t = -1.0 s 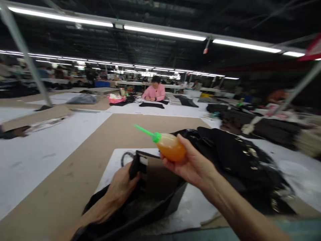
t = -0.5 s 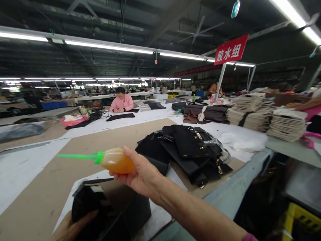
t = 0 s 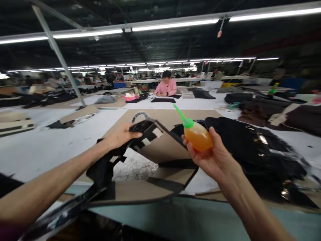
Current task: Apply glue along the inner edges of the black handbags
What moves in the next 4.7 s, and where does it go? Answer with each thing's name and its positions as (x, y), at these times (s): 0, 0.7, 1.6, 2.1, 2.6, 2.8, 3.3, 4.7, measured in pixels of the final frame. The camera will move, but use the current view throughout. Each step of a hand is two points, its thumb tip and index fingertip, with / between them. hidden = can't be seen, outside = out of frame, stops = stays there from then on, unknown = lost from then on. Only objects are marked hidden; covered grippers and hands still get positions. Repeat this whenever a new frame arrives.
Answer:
orange glue bottle with green nozzle: (198, 137) (185, 142) (172, 128) (172, 129) (173, 129) (174, 133) (173, 141) (173, 168)
black handbag with tan interior: (145, 164) (122, 165) (126, 159) (126, 160) (125, 160) (125, 160) (125, 162) (118, 179)
left hand: (141, 134)/(135, 134) (130, 141)/(134, 139) (131, 137)/(136, 136) (131, 137)/(134, 136) (130, 137)/(134, 136) (130, 137)/(135, 137) (132, 139)/(136, 138) (129, 150)/(134, 152)
right hand: (205, 131)/(189, 131) (186, 140)/(185, 133) (171, 130)/(175, 119) (172, 133)/(176, 121) (173, 133)/(176, 121) (174, 137)/(177, 124) (173, 145)/(176, 132) (173, 172)/(175, 160)

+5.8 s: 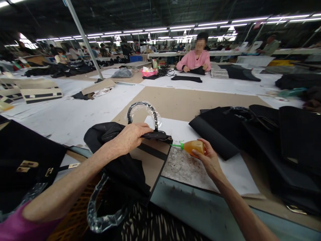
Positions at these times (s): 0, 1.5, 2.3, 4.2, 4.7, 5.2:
orange glue bottle with green nozzle: (194, 147) (189, 174) (187, 198) hidden hidden hidden
black handbag with tan interior: (134, 161) (132, 162) (133, 162) (133, 154) (152, 123) (156, 130)
left hand: (141, 136)/(153, 135) (141, 138)/(152, 138) (146, 137)/(151, 138) (143, 128)/(153, 127) (179, 145)/(178, 144) unknown
right hand: (194, 149)/(198, 140) (190, 175)/(191, 163) (189, 200)/(187, 182) unknown

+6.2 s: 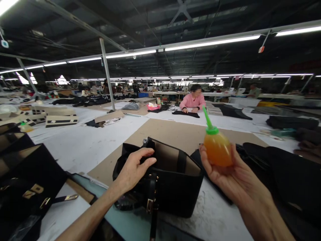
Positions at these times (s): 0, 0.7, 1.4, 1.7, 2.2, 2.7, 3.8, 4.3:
orange glue bottle with green nozzle: (218, 149) (197, 142) (204, 143) (228, 157) (231, 170) (237, 161) (232, 167) (228, 187)
black handbag with tan interior: (160, 179) (166, 179) (166, 178) (171, 169) (151, 176) (158, 178) (160, 179) (161, 178)
left hand: (154, 159)/(155, 154) (158, 149)/(153, 144) (151, 146)/(150, 146) (158, 133)/(158, 132) (165, 141)/(169, 141) (174, 146)/(175, 146) (176, 149)/(177, 147) (176, 150)/(177, 149)
right hand: (226, 148)/(213, 140) (204, 137)/(199, 136) (212, 140)/(206, 139) (235, 151)/(223, 146) (234, 171)/(228, 159) (238, 168)/(246, 147) (232, 172)/(236, 154) (228, 194)/(231, 174)

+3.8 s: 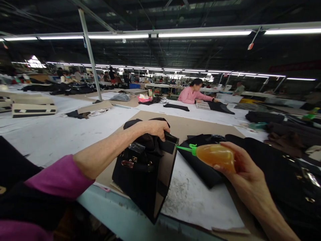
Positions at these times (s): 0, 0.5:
orange glue bottle with green nozzle: (216, 157) (210, 176)
right hand: (215, 162)/(220, 145) (210, 182)/(213, 163)

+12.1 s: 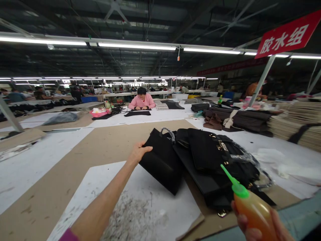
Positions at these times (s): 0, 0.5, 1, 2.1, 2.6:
orange glue bottle with green nozzle: hidden hidden (194, 195) (170, 160) (138, 145)
black handbag: (161, 161) (121, 169) (132, 177) hidden hidden
left hand: (153, 148)/(152, 147) (122, 157)/(120, 155) (135, 188)/(139, 183) unknown

